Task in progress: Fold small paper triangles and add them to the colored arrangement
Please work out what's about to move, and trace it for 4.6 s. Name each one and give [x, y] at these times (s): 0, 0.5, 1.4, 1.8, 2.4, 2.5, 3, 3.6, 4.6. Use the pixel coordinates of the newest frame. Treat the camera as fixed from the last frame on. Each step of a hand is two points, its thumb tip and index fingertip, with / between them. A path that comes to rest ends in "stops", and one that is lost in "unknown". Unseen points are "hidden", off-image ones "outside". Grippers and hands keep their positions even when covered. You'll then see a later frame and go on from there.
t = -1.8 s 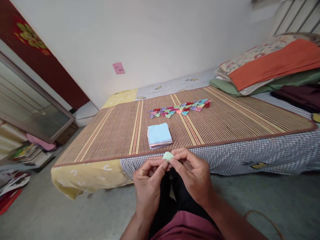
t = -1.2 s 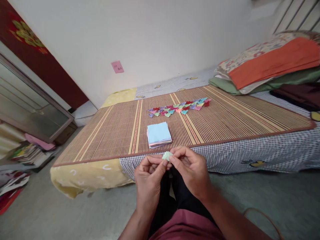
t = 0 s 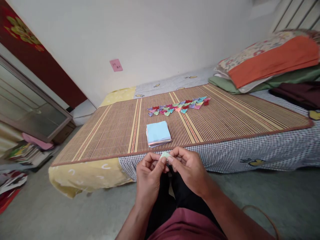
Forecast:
light green folded paper: [166, 155] [165, 156] [164, 159] [164, 162] [169, 167] [169, 166] [169, 168] [168, 165] [176, 164]
left hand: [166, 156]/[165, 162] [168, 158]/[166, 164] [165, 158]/[164, 167] [165, 164]/[164, 169] [169, 164]/[169, 168] [168, 163]/[169, 167] [169, 165]/[172, 169] [166, 163]/[168, 166] [168, 164]/[172, 165]
right hand: [167, 156]/[169, 163] [168, 156]/[171, 165] [167, 160]/[170, 170] [171, 166]/[172, 177] [176, 163]/[171, 165] [178, 162]/[173, 162] [178, 160]/[178, 167] [180, 161]/[175, 166] [177, 161]/[176, 167]

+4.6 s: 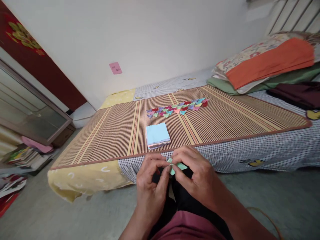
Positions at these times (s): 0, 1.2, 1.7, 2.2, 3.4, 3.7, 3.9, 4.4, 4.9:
light green folded paper: [174, 166] [172, 166] [172, 166] [175, 166] [170, 152] [170, 151] [168, 150] [168, 147] [168, 146]
left hand: [167, 166]/[171, 167] [161, 163]/[167, 163] [164, 164]/[165, 163] [168, 166]/[175, 169] [165, 152]/[172, 155] [167, 151]/[172, 155] [168, 151]/[172, 154] [165, 147]/[171, 149] [165, 147]/[170, 147]
right hand: [176, 163]/[175, 170] [176, 162]/[175, 169] [175, 164]/[174, 171] [176, 163]/[176, 168] [175, 149]/[171, 153] [175, 147]/[172, 152] [175, 146]/[172, 152] [174, 145]/[170, 148] [174, 145]/[170, 148]

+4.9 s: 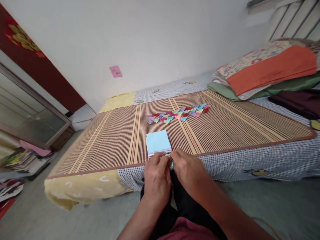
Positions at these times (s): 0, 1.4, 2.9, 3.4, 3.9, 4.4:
light green folded paper: [170, 160] [166, 158] [164, 165] stops
left hand: [167, 161]/[173, 161] [166, 157]/[171, 152] [159, 152]/[171, 152] [161, 154]/[168, 153] stops
right hand: [177, 159]/[172, 162] [171, 156]/[168, 158] [168, 161]/[166, 164] [165, 161]/[164, 165] [176, 154]/[171, 155] [173, 160]/[168, 162]

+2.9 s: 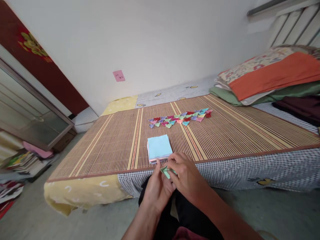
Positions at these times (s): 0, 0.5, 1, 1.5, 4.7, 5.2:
light green folded paper: [166, 172] [166, 172] [167, 172] [168, 172] [155, 130] [155, 129]
right hand: [170, 168]/[168, 171] [167, 167]/[165, 172] [178, 161]/[173, 161] [175, 167]/[169, 169] [155, 127]/[155, 124] unknown

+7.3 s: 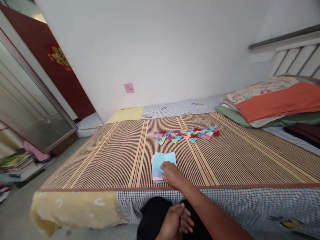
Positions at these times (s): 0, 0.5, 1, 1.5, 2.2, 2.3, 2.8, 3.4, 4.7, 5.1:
light blue paper sheet: [165, 161] [186, 150] [180, 172] [176, 140] [164, 138] [160, 134] [165, 135] [164, 136] [177, 142] [177, 142]
left hand: [185, 200]/[190, 215] [148, 214]/[152, 220] [159, 167]/[167, 170] [169, 140]/[168, 139] [162, 140]/[164, 145] [162, 139]/[161, 142] [163, 139]/[164, 144] [163, 139]/[164, 146] [177, 146]/[181, 148] [178, 147]/[182, 152]
right hand: [160, 174]/[160, 169] [193, 156]/[190, 157] [193, 163]/[186, 159] [180, 138]/[178, 137] [172, 139]/[171, 144] [175, 136]/[172, 142] [173, 138]/[175, 142] [175, 144]/[170, 142] [176, 140]/[177, 140] [180, 136]/[180, 143]

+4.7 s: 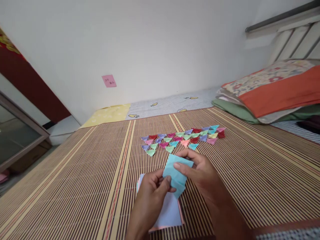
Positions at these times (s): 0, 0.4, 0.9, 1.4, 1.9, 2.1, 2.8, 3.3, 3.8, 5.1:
light blue paper sheet: [176, 173] [177, 176] [179, 180] [179, 181] [180, 179] [175, 177] [165, 166] [154, 165] [153, 169] [162, 162]
left hand: [176, 174]/[182, 176] [178, 177]/[185, 183] [177, 180]/[180, 193] [175, 180]/[171, 194] [172, 179]/[163, 193] [171, 175]/[164, 187] [147, 159]/[150, 158] [144, 161]/[147, 158] [150, 161]/[151, 164] [165, 168]/[168, 161]
right hand: [174, 163]/[175, 160] [180, 155]/[181, 167] [179, 160]/[180, 169] [180, 162]/[177, 155] [191, 152]/[184, 145] [178, 164]/[179, 168] [180, 167]/[170, 177] [176, 169]/[167, 181] [168, 173]/[158, 183] [170, 161]/[170, 157]

